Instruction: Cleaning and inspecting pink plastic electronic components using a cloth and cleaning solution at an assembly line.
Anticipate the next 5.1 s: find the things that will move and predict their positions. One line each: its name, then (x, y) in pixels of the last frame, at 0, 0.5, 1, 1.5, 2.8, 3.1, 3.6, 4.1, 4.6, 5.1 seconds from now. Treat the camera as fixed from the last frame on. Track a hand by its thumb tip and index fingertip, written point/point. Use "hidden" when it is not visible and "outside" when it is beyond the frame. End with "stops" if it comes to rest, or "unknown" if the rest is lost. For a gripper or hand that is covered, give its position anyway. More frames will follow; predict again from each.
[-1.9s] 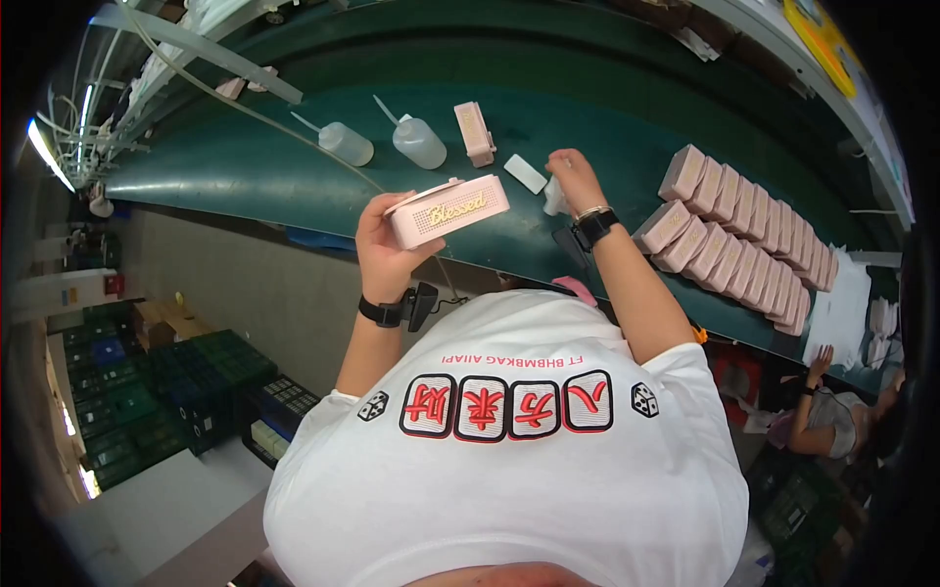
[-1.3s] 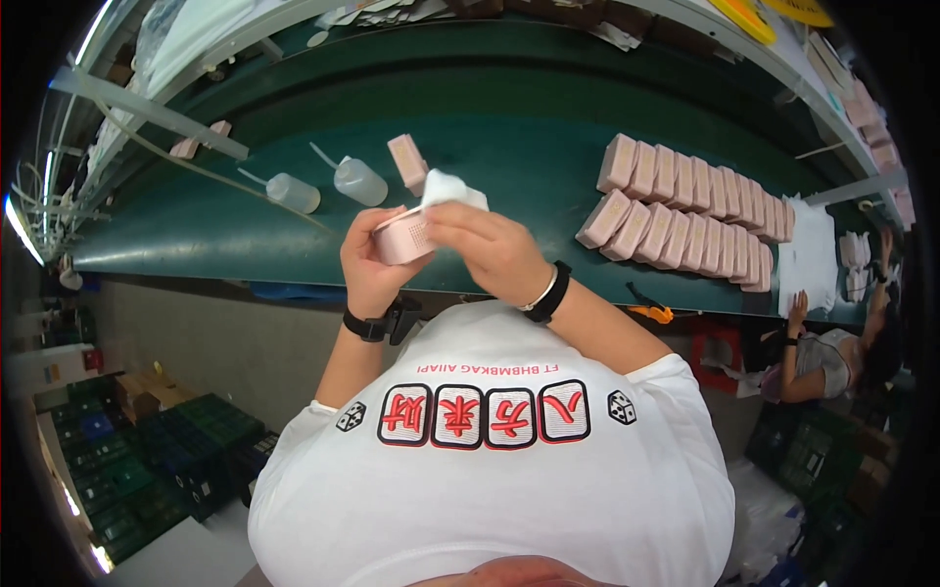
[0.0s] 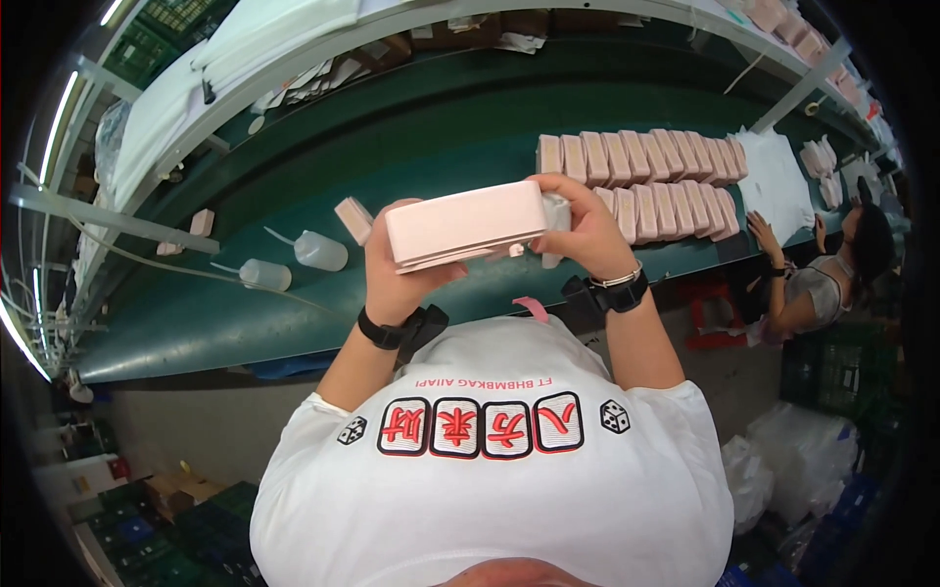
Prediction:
pink record-player-shaped speaker: (466, 225) (434, 237) (451, 225) (442, 249) (444, 266) (438, 279) (420, 294) (411, 313) (405, 276) (475, 217)
white cleaning cloth: (555, 223) (490, 190) (447, 217) (437, 223) (609, 352) (600, 328) (623, 356) hidden hidden hidden
orange air blow gun with metal nozzle: (617, 295) (617, 295) (617, 295) (617, 295) (617, 295) (630, 291) (644, 288) (546, 292) (532, 281) (605, 263)
left hand: (463, 271)/(428, 204) (455, 264)/(413, 215) (449, 263)/(411, 221) (446, 266)/(420, 230) (442, 294)/(422, 290) (434, 298)/(421, 295) (406, 314)/(408, 309) (395, 318)/(406, 292) (388, 273)/(401, 274) (476, 199)/(472, 197)
right hand: (534, 234)/(524, 187) (487, 237)/(460, 195) (444, 286)/(413, 250) (464, 247)/(438, 205) (600, 320)/(600, 318) (606, 297)/(612, 296) (629, 298)/(633, 295) (569, 322)/(581, 305) (553, 321)/(574, 304) (589, 328)/(595, 308)

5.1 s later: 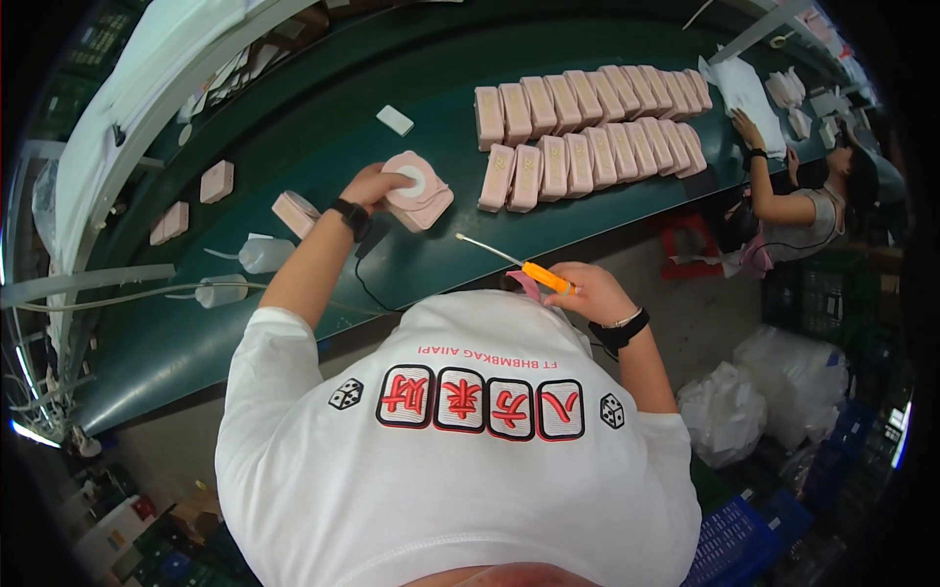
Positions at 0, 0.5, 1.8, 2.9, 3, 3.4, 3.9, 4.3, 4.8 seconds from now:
pink record-player-shaped speaker: (416, 189) (462, 125) stops
pink record-player-shaped speaker: (297, 214) (297, 214) (296, 210) (342, 371) (345, 378) (326, 408) (320, 389) (333, 354) (363, 290)
orange air blow gun with metal nozzle: (546, 277) (601, 255) (493, 237) (417, 345) (423, 344) (422, 337) (420, 345) (458, 306) (586, 260)
left hand: (410, 175)/(407, 171) (470, 105)/(449, 106) (297, 200)/(269, 209) (330, 408)/(305, 383) (332, 417)/(309, 389) (308, 422)/(315, 386) (292, 422)/(292, 398) (290, 379)/(308, 341) (308, 283)/(351, 271)
right hand: (549, 304)/(555, 280) (583, 294)/(591, 278) (518, 271)/(521, 252) (454, 347)/(457, 309) (459, 346)/(461, 310) (454, 344)/(455, 306) (451, 352)/(449, 317) (475, 329)/(473, 300) (566, 264)/(574, 258)

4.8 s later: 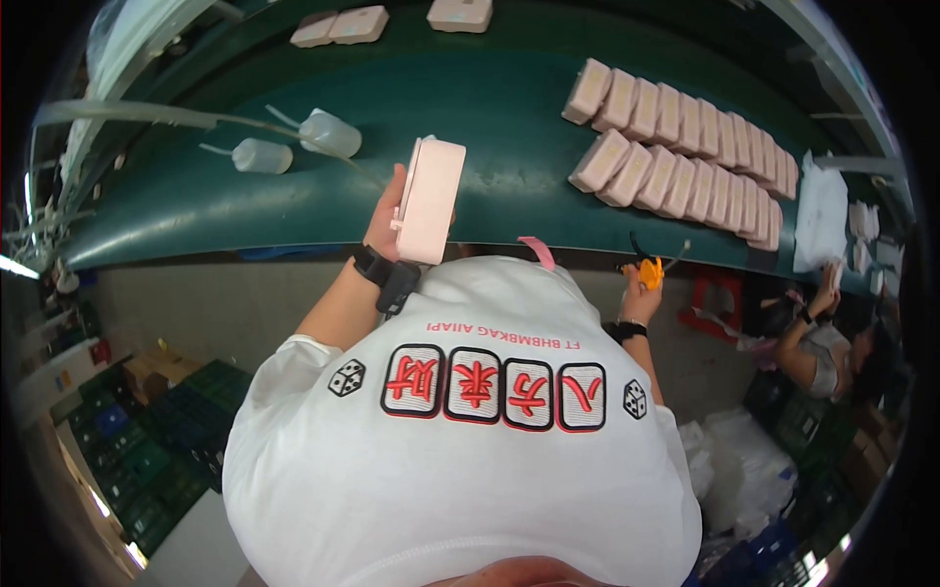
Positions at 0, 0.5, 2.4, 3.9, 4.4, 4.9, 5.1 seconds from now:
pink record-player-shaped speaker: (429, 201) (461, 158) (469, 148) (383, 180) (386, 187) (351, 190) (328, 206)
pink record-player-shaped speaker: (460, 13) (460, 13) (460, 13) (610, 27) (607, 4) (390, 46) (359, 61)
white cleaning cloth: hidden (597, 293) (413, 152) hidden (629, 25) (417, 94) (451, 65)
left hand: (394, 167)/(447, 174) (425, 129)/(470, 137) (440, 134)/(470, 143) (358, 167)/(381, 163) (361, 177)/(383, 169) (324, 181)/(345, 169) (305, 198)/(325, 189)
right hand: (631, 266)/(639, 264) (604, 263)/(602, 264) (433, 205)/(399, 190) (636, 36)/(641, 40) (622, 1)/(620, 13) (393, 53)/(406, 56) (355, 82)/(374, 72)

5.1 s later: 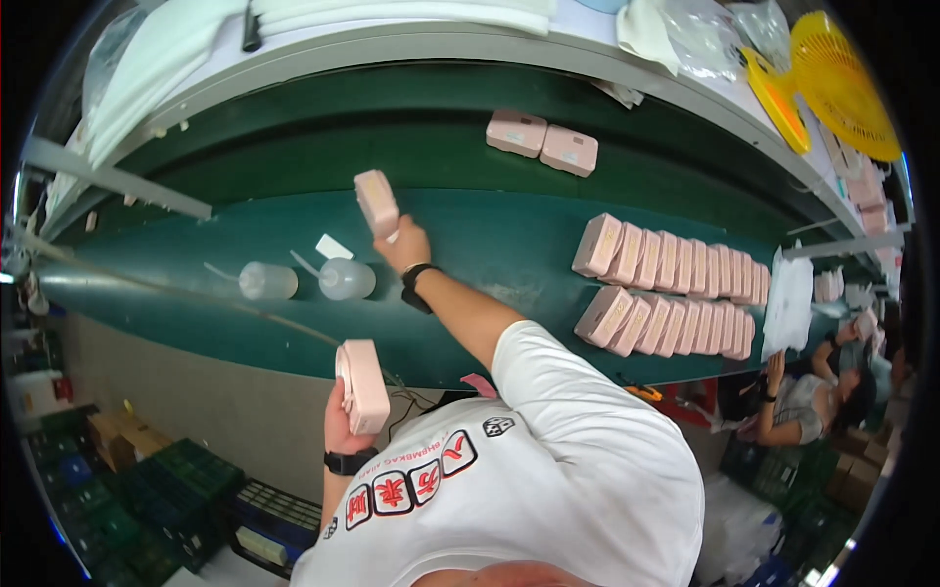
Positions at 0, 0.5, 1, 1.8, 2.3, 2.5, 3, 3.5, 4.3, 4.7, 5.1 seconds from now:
pink record-player-shaped speaker: (361, 386) (349, 374) (351, 369) (353, 377) (354, 375) (350, 373) (355, 362) (377, 370) (500, 428) (558, 409) (560, 426)
pink record-player-shaped speaker: (376, 203) (354, 221) stops
pink record-player-shaped speaker: (568, 150) (575, 142) (578, 151) (385, 219) stops
pink record-player-shaped speaker: (515, 132) (515, 132) (515, 132) (515, 132) (569, 132) (559, 131) (431, 222) (428, 234) stops
white cleaning cloth: (479, 232) (545, 169) (575, 180) (418, 268) (572, 161) (546, 156) (441, 276) (448, 340) (530, 430) (554, 487) (584, 482)
left hand: (336, 375)/(357, 367) (322, 364)/(343, 362) (325, 355)/(348, 353) (332, 369)/(352, 361) (329, 361)/(352, 358) (325, 362)/(348, 357) (319, 351)/(354, 341) (344, 356)/(393, 345) (493, 394)/(519, 398) (538, 406)/(565, 408) (550, 413)/(574, 413)
right hand: (378, 237)/(396, 224) (565, 146)/(585, 154) (598, 151)/(588, 156) (408, 239)/(417, 229) (589, 142)/(586, 155) (564, 136)/(555, 141) (431, 261)/(448, 244) (452, 330)/(456, 313) (531, 433)/(523, 438) (562, 471)/(559, 476) (586, 476)/(592, 477)

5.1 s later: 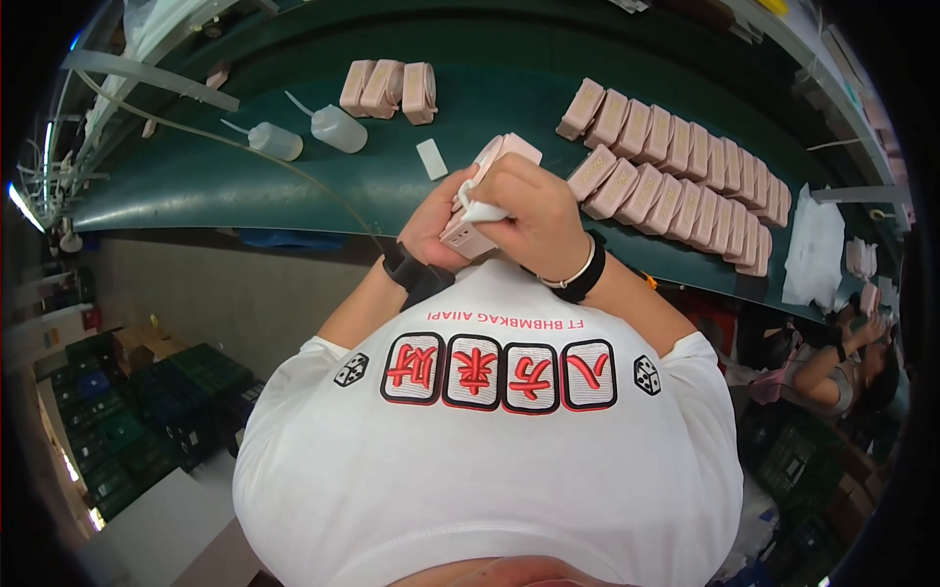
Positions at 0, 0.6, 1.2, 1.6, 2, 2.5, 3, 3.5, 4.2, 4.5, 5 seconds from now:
pink record-player-shaped speaker: (485, 191) (477, 188) (471, 191) (455, 187) (387, 217) (355, 214) (394, 142) (609, 158) (781, 274) (773, 258) (770, 259)
white cleaning cloth: (477, 207) (470, 199) (544, 154) (549, 147) (537, 144) (512, 149) (544, 167) (693, 250) (753, 298) (746, 286) (734, 298)
left hand: (470, 169)/(501, 179) (466, 168)/(497, 176) (453, 160)/(495, 179) (433, 159)/(495, 173) (377, 168)/(456, 169) (346, 172)/(420, 154) (377, 137)/(406, 120) (585, 139)/(605, 150) (558, 192)/(567, 194) (536, 214)/(543, 215) (608, 212)/(590, 166)
right hand: (484, 204)/(483, 192) (478, 197)/(482, 186) (541, 130)/(549, 127) (562, 122)/(570, 116) (546, 121)/(556, 113) (524, 123)/(529, 115) (543, 145)/(547, 125) (625, 217)/(622, 172) (775, 283)/(781, 288) (761, 268)/(770, 268) (744, 283)/(759, 285)

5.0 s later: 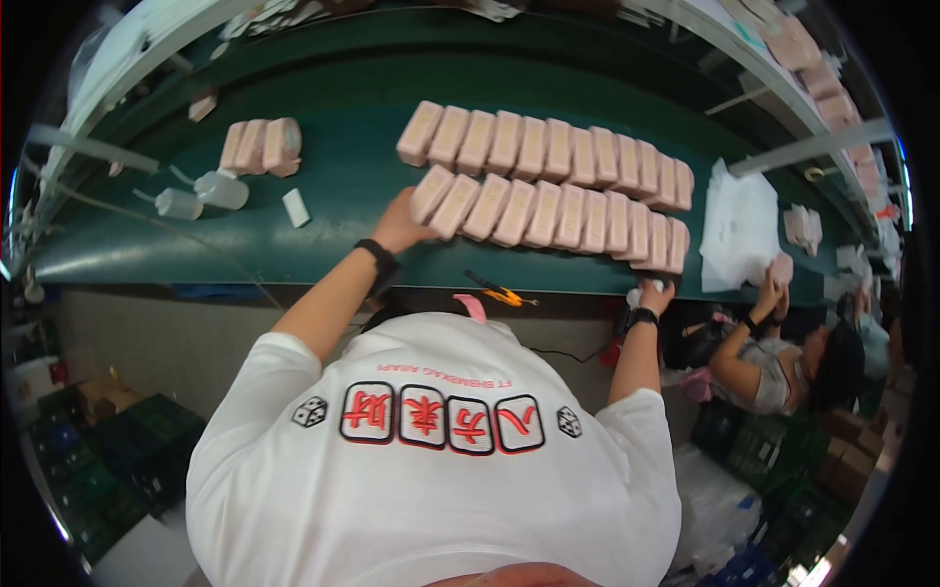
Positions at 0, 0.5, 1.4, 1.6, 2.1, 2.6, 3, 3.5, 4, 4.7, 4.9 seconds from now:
pink record-player-shaped speaker: (282, 145) (276, 148) (250, 232) (218, 273) (206, 331) (201, 324) (212, 300) (253, 271) (280, 263) (281, 204) (255, 200)
white cleaning cloth: (636, 295) hidden hidden hidden hidden hidden hidden (463, 341) (501, 326) (207, 300) (251, 269)
orange air blow gun with metal nozzle: (502, 296) (494, 294) (183, 299) (165, 308) (144, 307) (125, 320) (141, 308) (412, 306) (432, 307) stops
left hand: (434, 235)/(415, 192) (290, 169)/(259, 165) (188, 238)/(203, 222) (166, 281)/(169, 266) (160, 332)/(167, 316) (159, 327)/(171, 314) (146, 293)/(171, 273) (180, 257)/(209, 247) (198, 247)/(231, 236) (224, 202)/(260, 192) (215, 200)/(239, 185)
right hand: (643, 276)/(665, 275) (476, 302)/(483, 300) (265, 317)/(288, 291) (242, 323)/(265, 297) (220, 308)/(243, 287) (216, 325)/(233, 296) (260, 319)/(275, 289) (469, 297)/(483, 293) (505, 298)/(504, 301) (238, 314)/(205, 313) (286, 263)/(256, 248)

